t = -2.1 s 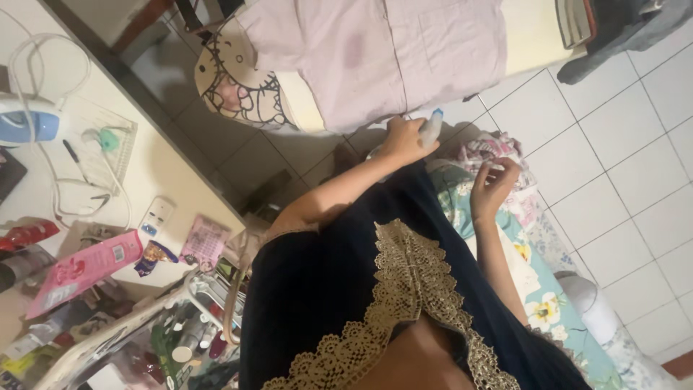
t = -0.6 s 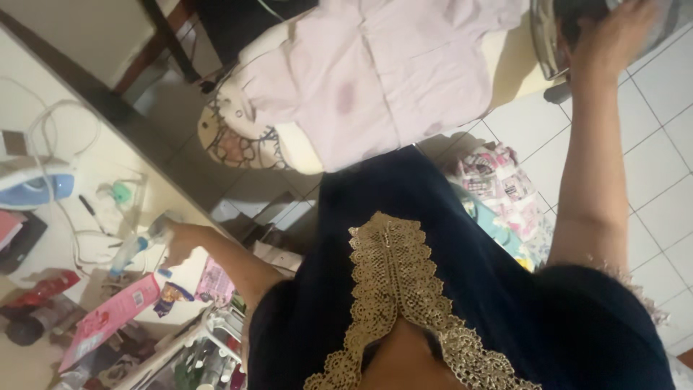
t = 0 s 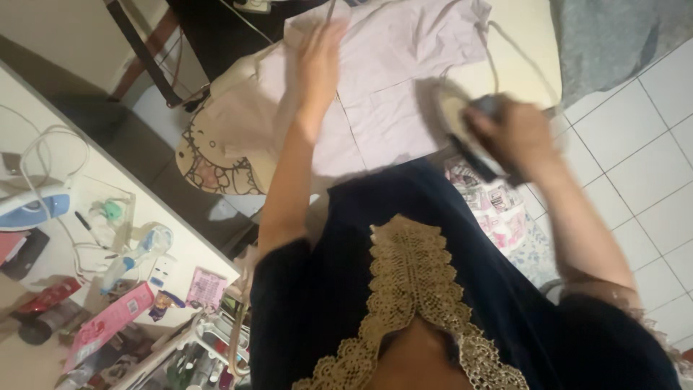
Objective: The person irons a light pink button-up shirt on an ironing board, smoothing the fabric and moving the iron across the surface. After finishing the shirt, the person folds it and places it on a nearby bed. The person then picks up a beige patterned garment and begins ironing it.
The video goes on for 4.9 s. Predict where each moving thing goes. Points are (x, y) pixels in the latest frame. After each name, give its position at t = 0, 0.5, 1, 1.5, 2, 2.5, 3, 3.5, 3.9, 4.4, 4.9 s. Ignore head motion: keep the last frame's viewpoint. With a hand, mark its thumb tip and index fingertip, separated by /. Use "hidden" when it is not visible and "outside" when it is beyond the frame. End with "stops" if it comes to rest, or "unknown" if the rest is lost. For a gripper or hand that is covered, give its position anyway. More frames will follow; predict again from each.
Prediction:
light pink button-up shirt: (363, 92) (363, 80) (363, 88) (363, 95) (366, 107) (348, 103) (343, 104) (336, 101) (334, 101) (333, 113) (336, 107)
dark corded clothes iron: (474, 130) (441, 100) (484, 86) (495, 68) (495, 68) (495, 68) (495, 68) (457, 72) (445, 73) (333, 62) (314, 56)
left hand: (335, 43)/(339, 29) (376, 2)/(373, 0) unknown
right hand: (470, 113)/(486, 116) (429, 97)/(448, 98) (485, 88)/(511, 94) (439, 109)/(471, 88) (462, 124)/(471, 110) (432, 49)/(434, 39) (433, 44)/(441, 33) (485, 43)/(515, 38) (489, 60)/(521, 46) (362, 64)/(380, 53) (344, 57)/(364, 42)

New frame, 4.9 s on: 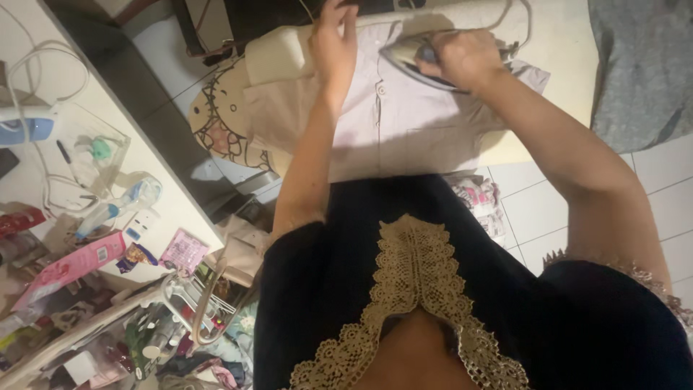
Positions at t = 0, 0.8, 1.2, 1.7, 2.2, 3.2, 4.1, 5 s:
light pink button-up shirt: (395, 108) (393, 118) (393, 117) (409, 112) (402, 113) (405, 124) (393, 98) (394, 97)
dark corded clothes iron: (439, 60) (438, 97) (459, 98) (492, 84) (481, 109) (377, 99) (304, 101) (329, 133)
left hand: (355, 11)/(350, 4) (339, 77)/(329, 72) (354, 80)/(345, 70) (409, 92)/(403, 93) (392, 84)/(385, 78) (293, 84)/(289, 89) (268, 72)/(264, 77) (263, 64)/(257, 68)
right hand: (419, 58)/(443, 47) (422, 86)/(442, 74) (446, 114)/(462, 88) (475, 105)/(483, 71) (462, 116)/(478, 94) (374, 79)/(395, 64) (331, 76)/(355, 75) (347, 108)/(375, 104)

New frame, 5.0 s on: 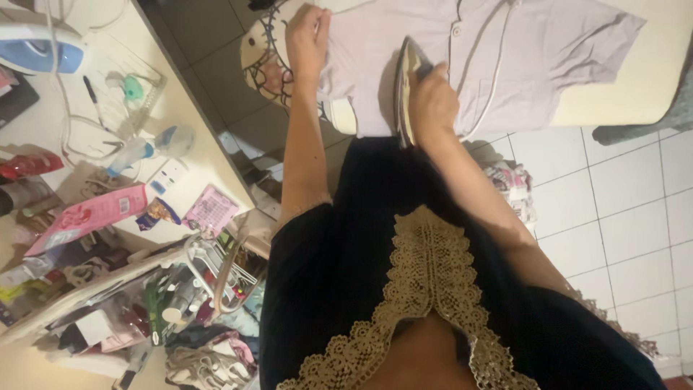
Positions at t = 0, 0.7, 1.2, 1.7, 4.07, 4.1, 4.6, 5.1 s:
light pink button-up shirt: (466, 65) (454, 68) (447, 71) (442, 74) (414, 78) (416, 78) (432, 99) (429, 104)
dark corded clothes iron: (417, 95) (389, 130) (392, 103) (407, 104) (512, 129) (513, 129) (585, 163) outside
right hand: (413, 72)/(442, 71) (379, 121)/(397, 112) (379, 88)/(398, 85) (393, 89)/(421, 93) (508, 105)/(517, 120) (503, 108)/(515, 123) (563, 130)/(579, 144) (632, 115)/(657, 107)

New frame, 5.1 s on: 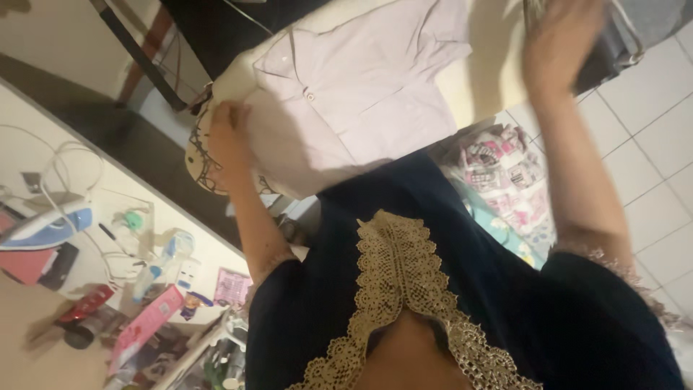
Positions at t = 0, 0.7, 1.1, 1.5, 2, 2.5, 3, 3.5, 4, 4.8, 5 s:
light pink button-up shirt: (341, 106) (360, 101) (358, 101) (355, 100) (352, 101) (355, 101) (361, 106) (365, 113) (366, 114) (368, 111) (369, 108)
dark corded clothes iron: (585, 43) (585, 43) (585, 43) (585, 43) (585, 43) (570, 29) (473, 44) (469, 48) (505, 78) (483, 77) (463, 55)
left hand: (246, 109)/(238, 111) (454, 89)/(462, 66) (458, 81)/(461, 72) (456, 76)/(465, 61) (468, 82)/(478, 66) (466, 100)/(479, 81) (470, 139)/(481, 126) (459, 134)/(489, 125) (442, 156)/(449, 148) (443, 161)/(446, 157) (441, 160)/(447, 154)
right hand: (535, 20)/(553, 0) (487, 16)/(491, 9) outside unknown

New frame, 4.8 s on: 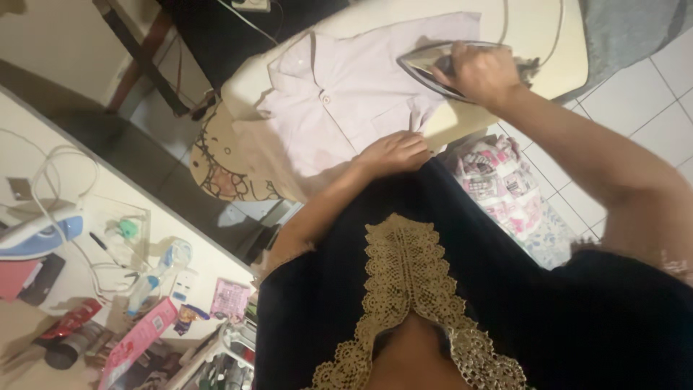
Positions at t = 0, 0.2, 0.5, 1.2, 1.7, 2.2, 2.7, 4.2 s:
light pink button-up shirt: (346, 106) (347, 103) (341, 105) (345, 104) (348, 99) (362, 101) (404, 85) (405, 82)
dark corded clothes iron: (455, 70) (436, 47) (420, 64) (465, 76) (494, 49) outside (369, 103) (300, 134)
left hand: (421, 157)/(424, 153) (419, 157)/(425, 150) (421, 155)/(423, 148) (418, 158)/(424, 151) (431, 146)/(427, 145) (265, 105)/(249, 97) (276, 130)/(267, 134) (246, 176)/(247, 170)
right hand: (434, 71)/(465, 57) (421, 26)/(451, 23) (410, 37)/(436, 38) (460, 46)/(486, 50) (500, 4)/(516, 7) outside (365, 106)/(371, 80) (282, 127)/(301, 106)

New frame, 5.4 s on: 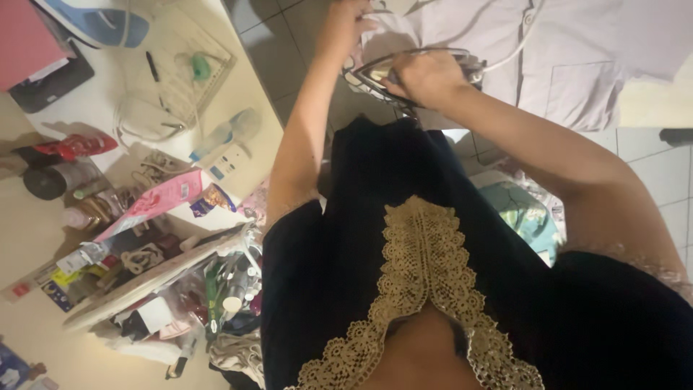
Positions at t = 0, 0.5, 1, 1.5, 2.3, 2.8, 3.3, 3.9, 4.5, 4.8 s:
light pink button-up shirt: (525, 60) (528, 58) (536, 56) (512, 54) (514, 68) (549, 68) (511, 34) (508, 50) (490, 42) (484, 37)
dark corded clothes iron: (406, 78) (430, 87) (453, 60) (579, 103) outside outside outside outside outside outside
left hand: (376, 25)/(369, 18) (370, 28)/(361, 17) (361, 46)/(355, 44) (351, 48)/(346, 45) (406, 50)/(393, 38) (420, 71)/(409, 68) outside (399, 9)/(396, 13) (392, 115)/(377, 107) (387, 96)/(370, 80)
right hand: (389, 82)/(406, 67) (403, 102)/(425, 90) (429, 57)/(455, 41) (553, 76)/(580, 96) outside outside outside outside (597, 107)/(619, 98) outside

